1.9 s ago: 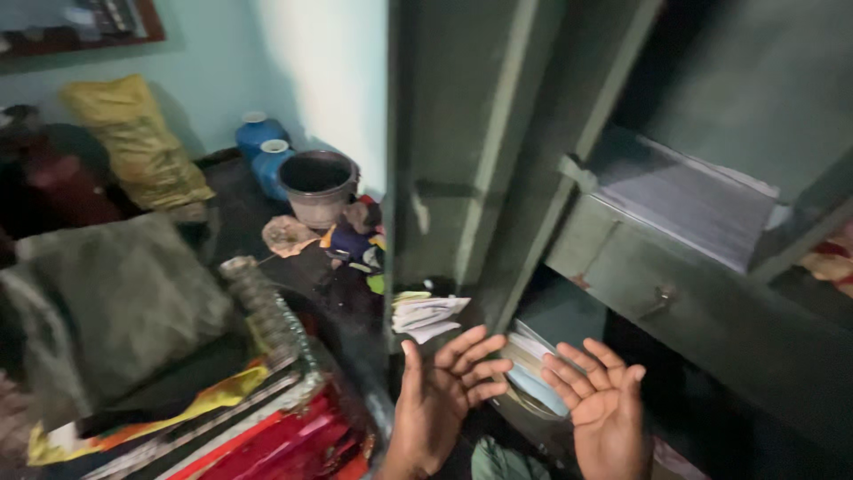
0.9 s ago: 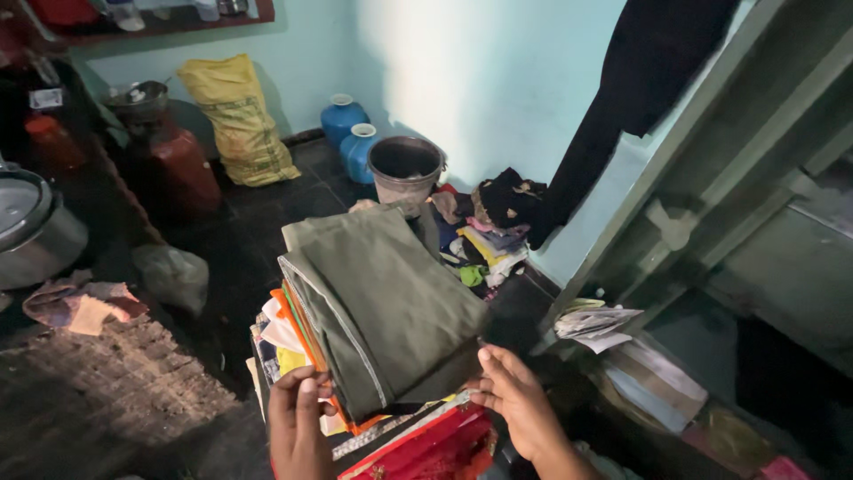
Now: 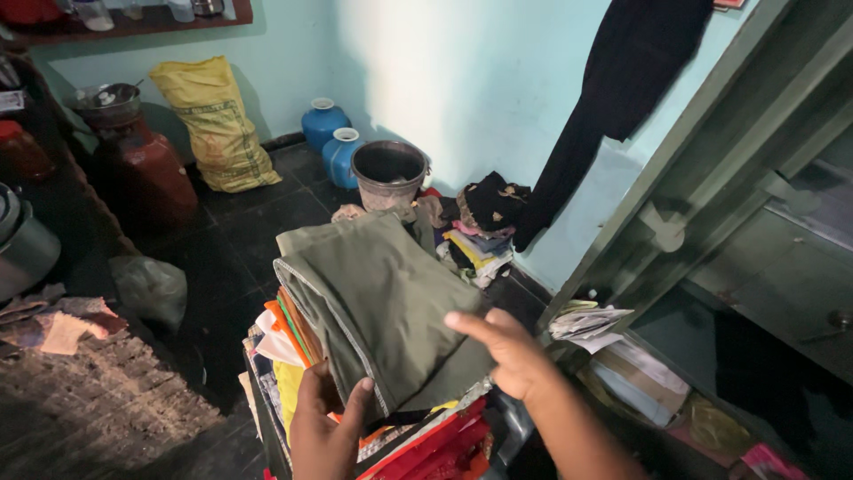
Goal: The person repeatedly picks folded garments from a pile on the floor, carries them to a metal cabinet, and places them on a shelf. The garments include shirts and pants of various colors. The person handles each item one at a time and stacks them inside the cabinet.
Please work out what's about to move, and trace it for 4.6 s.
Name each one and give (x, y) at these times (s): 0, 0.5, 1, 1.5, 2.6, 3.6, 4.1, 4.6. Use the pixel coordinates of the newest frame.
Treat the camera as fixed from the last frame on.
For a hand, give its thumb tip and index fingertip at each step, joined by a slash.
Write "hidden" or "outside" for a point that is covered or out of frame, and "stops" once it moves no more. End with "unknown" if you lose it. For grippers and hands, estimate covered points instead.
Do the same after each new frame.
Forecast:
olive green folded garment: (380, 309) (432, 283) (683, 350) outside outside outside outside outside
left hand: (368, 382)/(343, 367) (416, 381)/(397, 367) (624, 437)/(593, 405) (775, 431)/(815, 448) (844, 413)/(838, 409) outside outside outside
right hand: (451, 317)/(469, 322) (513, 330)/(495, 313) (789, 445)/(747, 371) outside outside outside outside outside

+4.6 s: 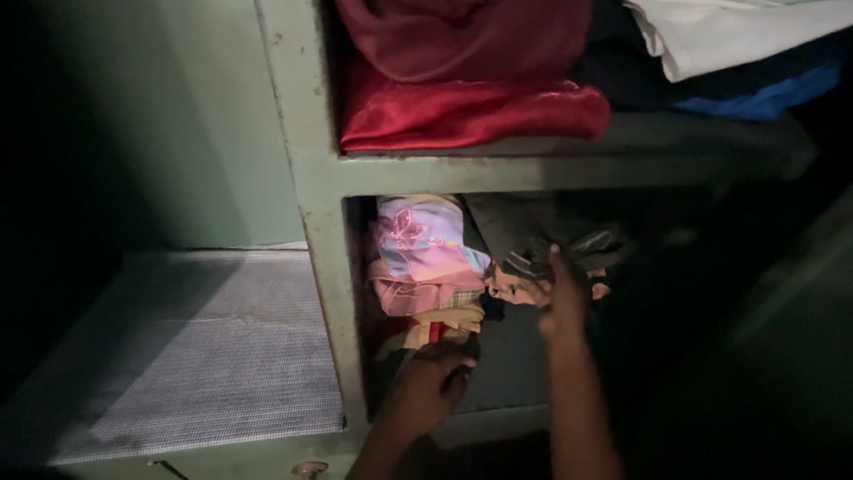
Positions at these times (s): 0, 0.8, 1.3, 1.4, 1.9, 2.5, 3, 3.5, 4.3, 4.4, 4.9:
left hand: (463, 379)/(470, 362) (463, 377)/(468, 362) (457, 377)/(465, 362) (459, 376)/(465, 361) (445, 414)/(441, 383) outside outside unknown
right hand: (553, 253)/(550, 250) (487, 252)/(491, 234) (474, 317)/(494, 278) (476, 331)/(493, 294) (518, 331)/(507, 306) (524, 389)/(514, 350) outside outside unknown

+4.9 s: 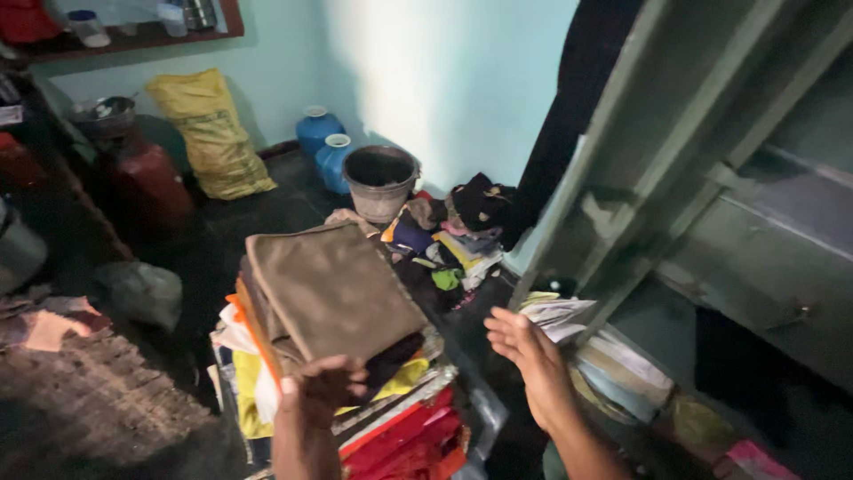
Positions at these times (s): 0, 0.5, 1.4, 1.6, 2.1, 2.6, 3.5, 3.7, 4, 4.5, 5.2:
brown folded garment: (333, 296) (315, 298) (305, 307) (352, 311) (627, 407) outside outside outside outside outside outside
left hand: (284, 383)/(342, 362) (236, 360)/(260, 342) (252, 360)/(267, 332) (271, 354)/(312, 324) (548, 384)/(554, 360) (813, 478)/(742, 378) outside outside outside outside outside
right hand: (525, 320)/(498, 314) (370, 281)/(383, 268) (333, 287)/(340, 239) (399, 284)/(404, 232) (680, 393)/(659, 359) outside outside outside outside outside outside

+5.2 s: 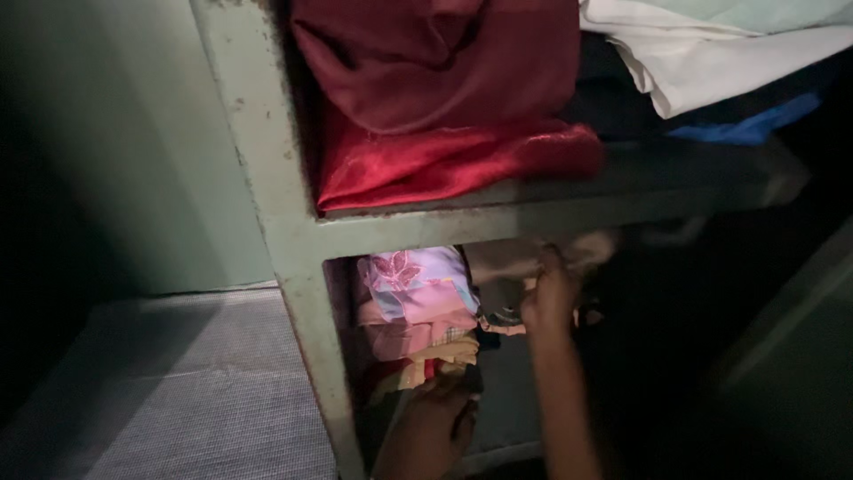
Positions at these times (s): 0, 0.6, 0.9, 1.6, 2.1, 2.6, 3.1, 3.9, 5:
left hand: (468, 420)/(473, 396) (466, 421)/(472, 390) (470, 416)/(477, 390) (473, 409)/(473, 379) (471, 409)/(462, 372) outside outside unknown
right hand: (542, 247)/(547, 238) (545, 299)/(577, 268) (523, 280)/(553, 244) (521, 337)/(531, 303) (521, 368)/(516, 340) outside/(470, 444) outside outside unknown

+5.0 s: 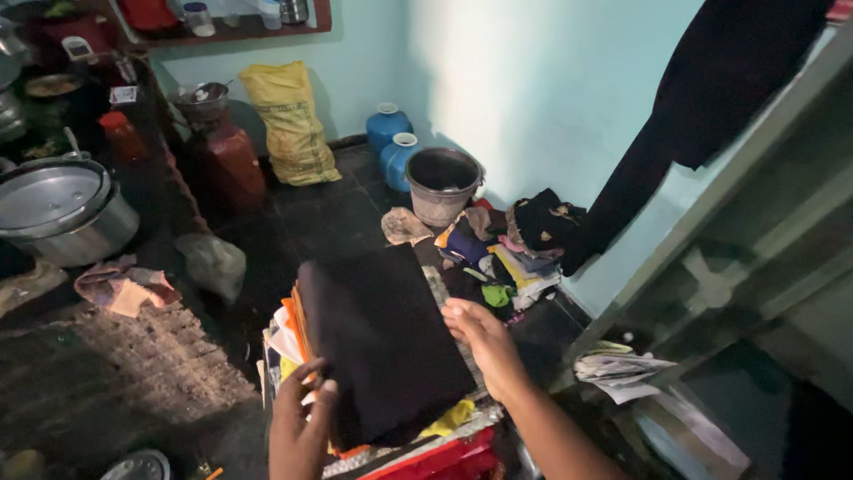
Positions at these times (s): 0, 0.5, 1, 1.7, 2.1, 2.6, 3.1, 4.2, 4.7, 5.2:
black folded garment: (384, 340) (375, 334) (408, 344) (714, 437) outside outside outside outside outside outside
left hand: (329, 387)/(316, 365) (339, 375)/(306, 345) (351, 374)/(336, 320) (635, 452)/(611, 368) outside/(790, 430) outside outside outside outside outside
right hand: (459, 312)/(447, 305) (409, 300)/(412, 301) (455, 310)/(436, 305) outside outside outside outside outside outside outside

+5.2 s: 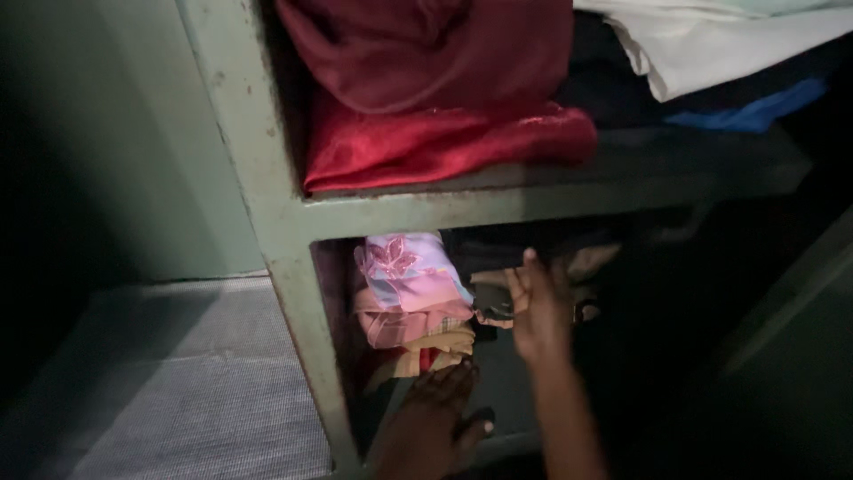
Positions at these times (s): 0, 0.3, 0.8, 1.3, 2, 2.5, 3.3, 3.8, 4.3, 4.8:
left hand: (487, 427)/(470, 373) (483, 422)/(466, 371) (449, 407)/(446, 366) outside/(335, 461) outside unknown
right hand: (531, 255)/(538, 240) (476, 321)/(500, 282) (472, 340)/(476, 308) (475, 420)/(450, 372) outside outside unknown

